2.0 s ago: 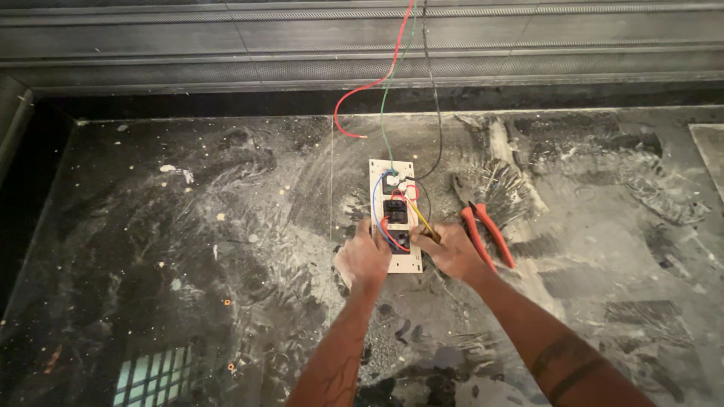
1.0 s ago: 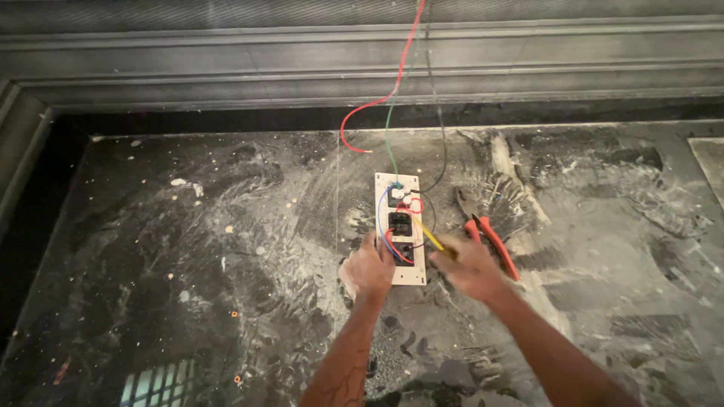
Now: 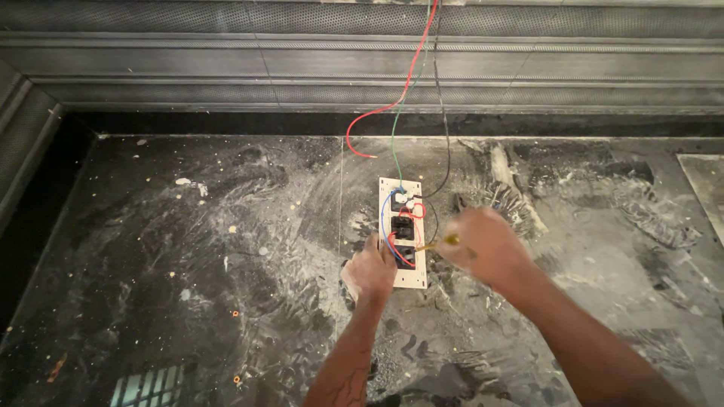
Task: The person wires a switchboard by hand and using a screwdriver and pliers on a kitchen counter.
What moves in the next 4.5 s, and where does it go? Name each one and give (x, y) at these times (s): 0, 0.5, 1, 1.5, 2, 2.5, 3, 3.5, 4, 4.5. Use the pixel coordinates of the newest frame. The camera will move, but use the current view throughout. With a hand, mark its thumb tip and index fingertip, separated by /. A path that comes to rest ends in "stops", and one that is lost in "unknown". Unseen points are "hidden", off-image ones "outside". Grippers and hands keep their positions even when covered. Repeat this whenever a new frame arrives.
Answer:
yellow screwdriver: (438, 243) (433, 245) (428, 246) stops
right hand: (439, 250)/(449, 245) (428, 246)/(423, 238) (424, 238)/(417, 228) (428, 248)/(430, 230) (432, 233)/(433, 222) (419, 241)/(423, 225) (427, 235)/(429, 226) (429, 237)/(425, 222) (425, 244)/(430, 233) (433, 238)/(430, 227)

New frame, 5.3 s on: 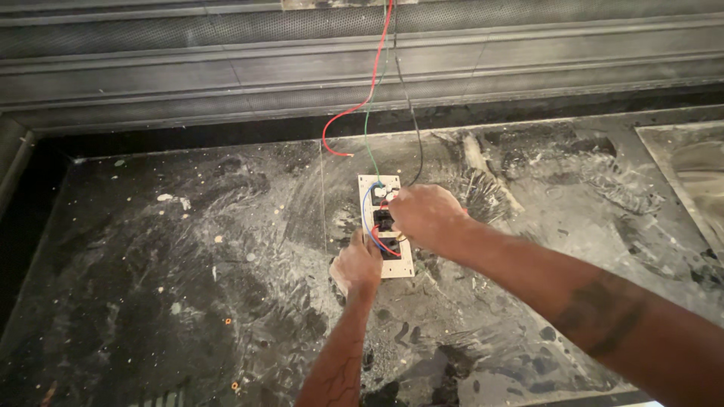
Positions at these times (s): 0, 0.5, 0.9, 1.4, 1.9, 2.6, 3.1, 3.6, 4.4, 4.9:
yellow screwdriver: (403, 237) (400, 238) (401, 239) hidden hidden (408, 235) (408, 224) (429, 221) (458, 216) (439, 207)
left hand: (370, 238)/(362, 236) (371, 236)/(363, 236) (371, 237)/(363, 237) (372, 241)/(364, 241) (373, 238)/(366, 239) (375, 238)/(366, 238) (373, 241)/(365, 238) (370, 241)/(361, 238) (372, 245)/(362, 246) (338, 175)/(342, 141)
right hand: (404, 234)/(408, 220) (403, 235)/(403, 218) (408, 229)/(402, 220) (419, 234)/(419, 232) (430, 236)/(430, 232) (433, 233)/(434, 226) (431, 232)/(436, 229) (433, 244)/(433, 242) (455, 238)/(465, 250) (416, 243)/(425, 235)

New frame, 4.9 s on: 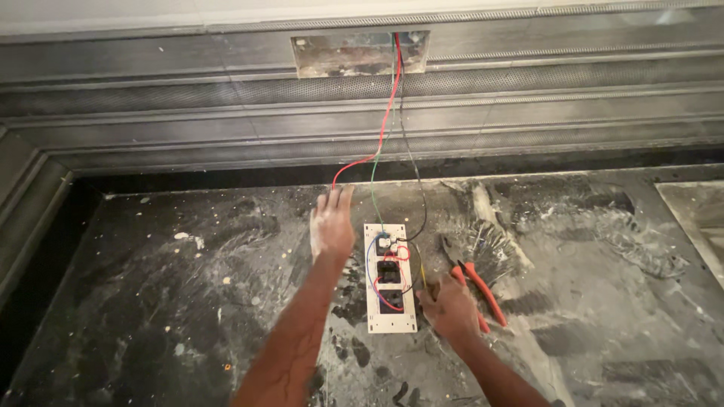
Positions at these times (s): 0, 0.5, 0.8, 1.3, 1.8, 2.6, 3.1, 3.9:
yellow screwdriver: (424, 277) (416, 268) (416, 268) (416, 268) (416, 268) (416, 268) (416, 268) (408, 276)
left hand: (345, 220)/(349, 188) (352, 234)/(362, 220) (386, 267)/(388, 262) (386, 279)/(389, 276) (384, 288)/(383, 290) (386, 284)/(385, 285) (389, 281)/(387, 278) (365, 263)/(336, 256)
right hand: (420, 293)/(430, 284) (423, 295)/(433, 288) (413, 277)/(422, 252) (402, 291)/(403, 275) (399, 293)/(393, 293) (401, 300)/(407, 280) (400, 291)/(397, 303) (411, 303)/(427, 295)

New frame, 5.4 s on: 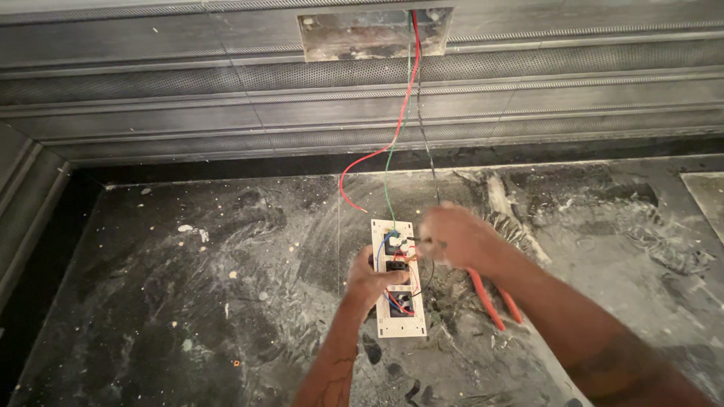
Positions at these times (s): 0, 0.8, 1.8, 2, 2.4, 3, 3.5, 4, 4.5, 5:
yellow screwdriver: (423, 246) (421, 245) (423, 253) (420, 255) (450, 198) (411, 222) (423, 232) (422, 226) (415, 230) (409, 234)
long red wire: (394, 140) (394, 140) (394, 140) (394, 140) (394, 140) (479, 132) (421, 144) (406, 140) (395, 130) (381, 128)
left hand: (407, 279)/(389, 252) (408, 278)/(389, 254) (408, 279)/(392, 254) (407, 278)/(395, 254) (372, 231)/(371, 235) (412, 262)/(415, 269) (395, 269)/(390, 272) (397, 254)/(396, 250) (376, 251)/(376, 250) (377, 247)/(381, 251)
right hand: (419, 252)/(432, 247) (418, 252)/(424, 243) (425, 254)/(435, 248) (422, 258)/(429, 247) (447, 231)/(449, 219) (410, 239)/(413, 252) (414, 256)/(421, 252) (417, 240)/(420, 239) (422, 237)/(423, 232) (414, 240)/(416, 234)

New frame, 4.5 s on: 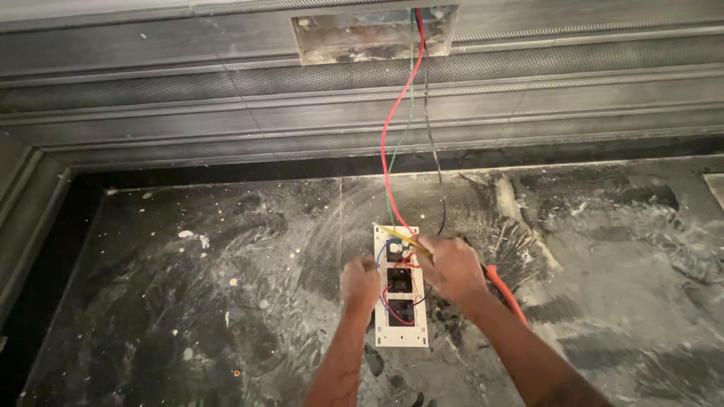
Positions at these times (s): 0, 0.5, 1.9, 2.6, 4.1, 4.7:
yellow screwdriver: (409, 242) (403, 247) (412, 234) (437, 256) hidden (419, 262)
long red wire: (384, 145) (370, 143) (397, 146) (403, 140) (412, 140) (414, 139)
left hand: (372, 263)/(373, 261) (373, 259)/(377, 263) (405, 260)/(410, 263) (410, 264)/(412, 265) stops
right hand: (416, 250)/(418, 245) (408, 253)/(410, 246) (413, 254)/(419, 256) (448, 271)/(445, 266) (427, 270)/(433, 256) (431, 262)/(428, 250)

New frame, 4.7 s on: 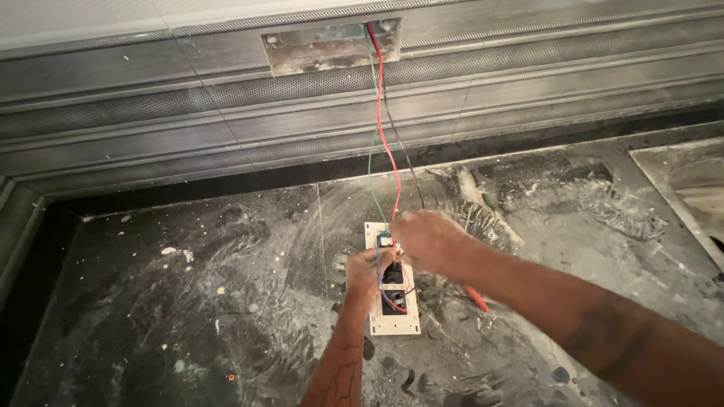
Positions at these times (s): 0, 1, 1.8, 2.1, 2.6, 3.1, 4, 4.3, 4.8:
yellow screwdriver: (398, 251) (398, 254) (399, 251) (399, 252) (399, 250) (400, 244) (403, 253) (405, 251) (440, 261)
left hand: (393, 253)/(397, 255) (393, 253)/(397, 256) (393, 254)/(397, 254) (393, 253)/(398, 255) (395, 253)/(398, 253) (397, 254)/(398, 252) (392, 251)/(392, 248) (390, 252)/(388, 251) (371, 261)/(377, 246)
right hand: (409, 250)/(406, 239) (412, 251)/(410, 236) (409, 252)/(403, 233) (410, 253)/(406, 238) (411, 249)/(414, 236) (422, 245)/(423, 240) (420, 247)/(430, 244) (409, 246)/(430, 243) (440, 274)/(444, 275)

